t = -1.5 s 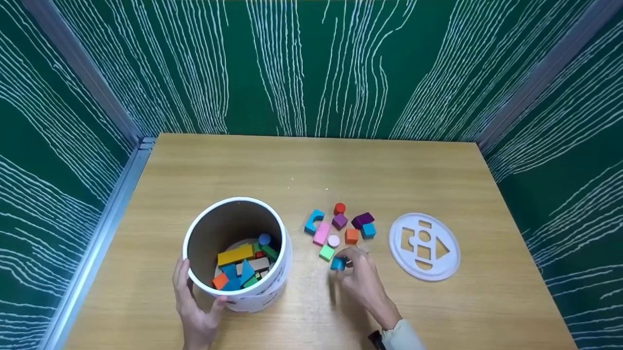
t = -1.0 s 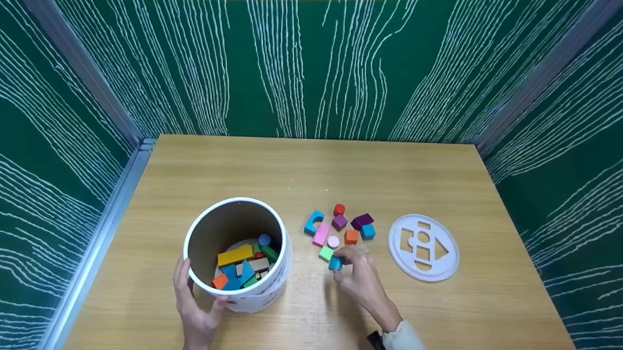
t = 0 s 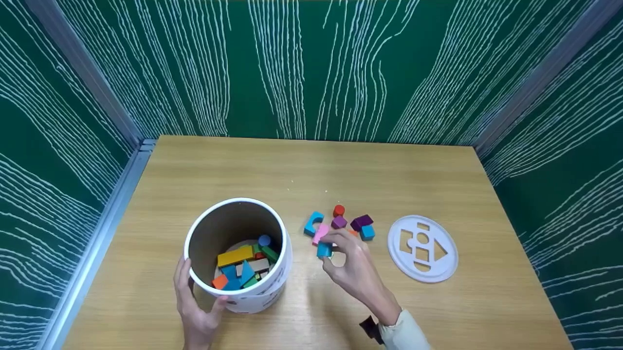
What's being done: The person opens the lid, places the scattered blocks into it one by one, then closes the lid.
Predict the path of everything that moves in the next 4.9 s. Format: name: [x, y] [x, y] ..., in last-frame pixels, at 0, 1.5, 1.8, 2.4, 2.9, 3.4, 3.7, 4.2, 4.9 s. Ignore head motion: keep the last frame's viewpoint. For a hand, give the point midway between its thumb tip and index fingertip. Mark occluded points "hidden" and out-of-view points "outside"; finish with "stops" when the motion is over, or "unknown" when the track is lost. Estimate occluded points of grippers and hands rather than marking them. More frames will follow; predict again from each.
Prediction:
blue half-round block: [324, 250] [302, 239] [290, 239] [276, 241] [263, 249] [263, 260] stops
right hand: [333, 248] [309, 239] [298, 241] [282, 241] [270, 249] [265, 257] [268, 262] [289, 257] [317, 252]

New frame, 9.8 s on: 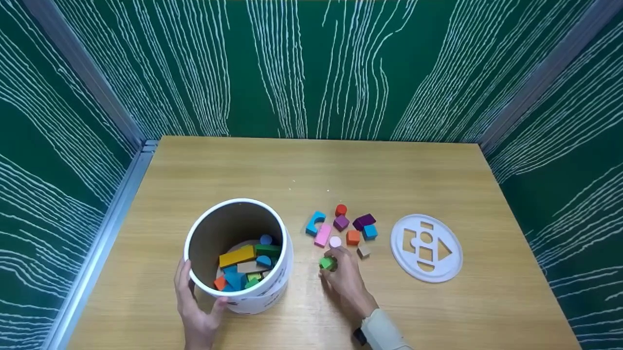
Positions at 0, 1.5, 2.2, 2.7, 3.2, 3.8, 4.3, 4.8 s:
light green cube: [326, 263] [328, 242] [314, 230] [290, 232] [272, 238] [266, 243] [261, 249] [260, 251]
right hand: [335, 263] [334, 240] [321, 229] [295, 231] [276, 238] [269, 243] [264, 250] [263, 253]

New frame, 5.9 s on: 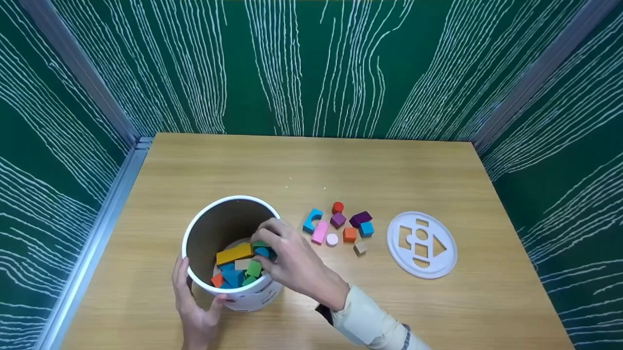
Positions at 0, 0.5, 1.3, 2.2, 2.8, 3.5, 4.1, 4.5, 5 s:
right hand: [264, 250] [278, 248] [305, 254] [335, 262] [343, 257] [339, 242] [338, 245] stops

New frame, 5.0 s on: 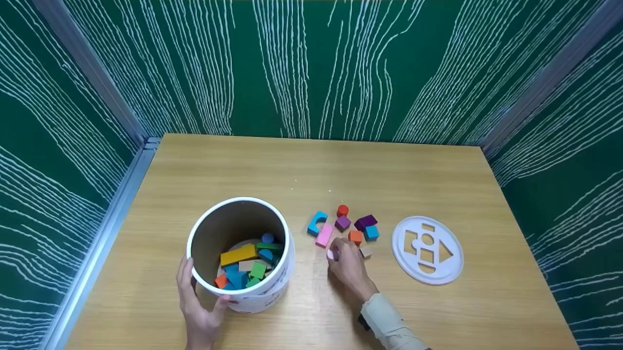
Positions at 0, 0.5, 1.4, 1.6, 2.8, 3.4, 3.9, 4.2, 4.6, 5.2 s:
pale pink cylinder block: [331, 254] [337, 248] [332, 234] [328, 232] [290, 224] [273, 232] [265, 238] [245, 280] hidden hidden
right hand: [343, 252] [348, 246] [342, 233] [339, 231] [299, 223] [282, 231] [275, 238] [272, 240] [275, 238] [299, 234]

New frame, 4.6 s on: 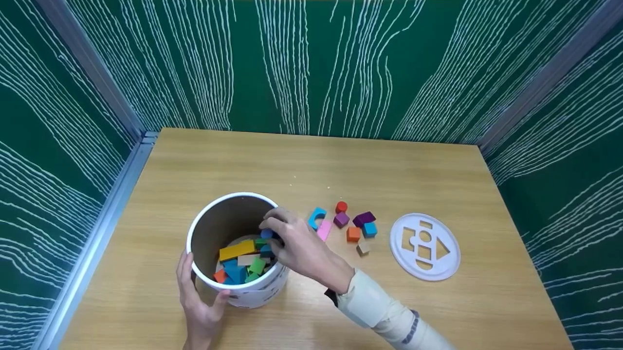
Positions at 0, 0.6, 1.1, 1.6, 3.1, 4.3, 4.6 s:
right hand: [275, 234] [300, 230] [325, 228] [343, 241] [373, 243] stops

